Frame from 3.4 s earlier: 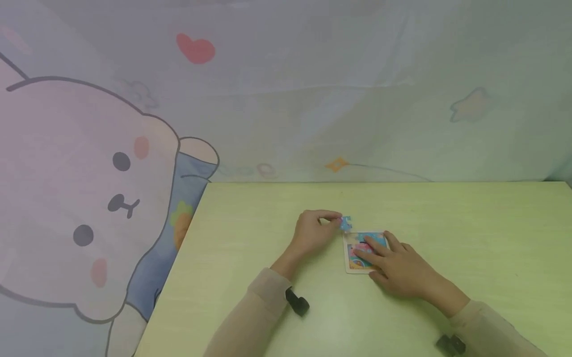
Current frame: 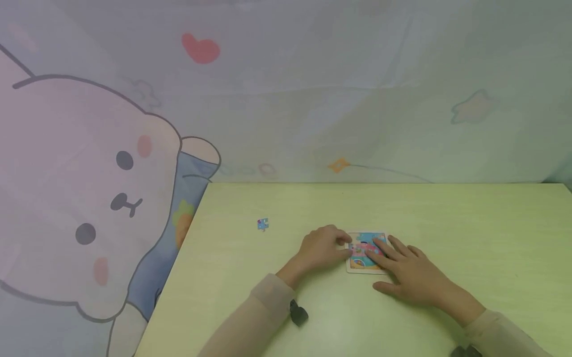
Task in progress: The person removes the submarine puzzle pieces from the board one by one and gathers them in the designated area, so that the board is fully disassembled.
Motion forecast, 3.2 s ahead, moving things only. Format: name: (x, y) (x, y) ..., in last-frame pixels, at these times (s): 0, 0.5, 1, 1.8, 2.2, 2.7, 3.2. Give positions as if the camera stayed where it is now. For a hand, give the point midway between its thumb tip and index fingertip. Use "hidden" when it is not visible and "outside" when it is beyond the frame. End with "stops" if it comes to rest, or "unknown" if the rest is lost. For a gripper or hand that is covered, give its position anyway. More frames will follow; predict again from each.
pink edge puzzle piece: (355, 250) (356, 249) (358, 248) (348, 240) (319, 236) (275, 239) (262, 243)
left hand: (345, 243) (346, 245) (348, 242) (335, 232) (310, 229) (270, 232) (258, 236)

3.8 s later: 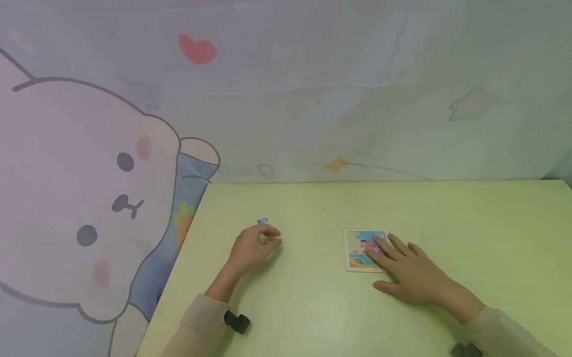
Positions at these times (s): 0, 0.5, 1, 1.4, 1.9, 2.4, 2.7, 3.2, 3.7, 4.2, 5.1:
orange and blue corner puzzle piece: (356, 261) (356, 261) (356, 261) (356, 261) (358, 261) (356, 262) (357, 260) (356, 258) (355, 256) (328, 255) (266, 265)

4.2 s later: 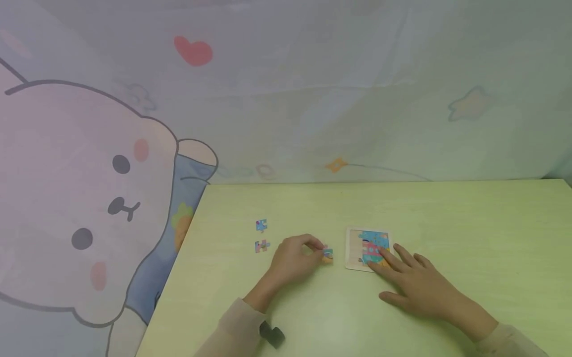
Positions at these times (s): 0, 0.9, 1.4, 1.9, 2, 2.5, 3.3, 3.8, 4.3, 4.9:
orange and blue corner puzzle piece: (327, 256) (264, 267) stops
left hand: (319, 247) (261, 258) (261, 255) (287, 250) (293, 249) (327, 241) (356, 234) stops

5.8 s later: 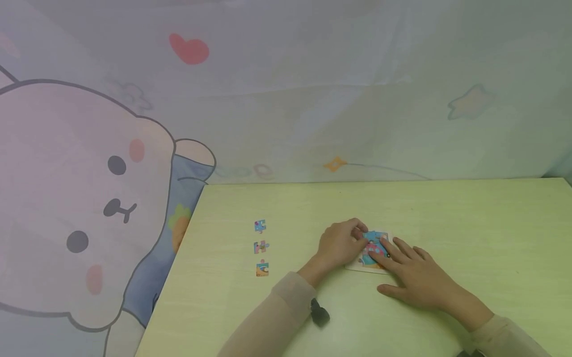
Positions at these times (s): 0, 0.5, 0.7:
light blue edge puzzle piece: (370, 236) (355, 234) (339, 230)
left hand: (359, 233) (345, 228) (332, 224)

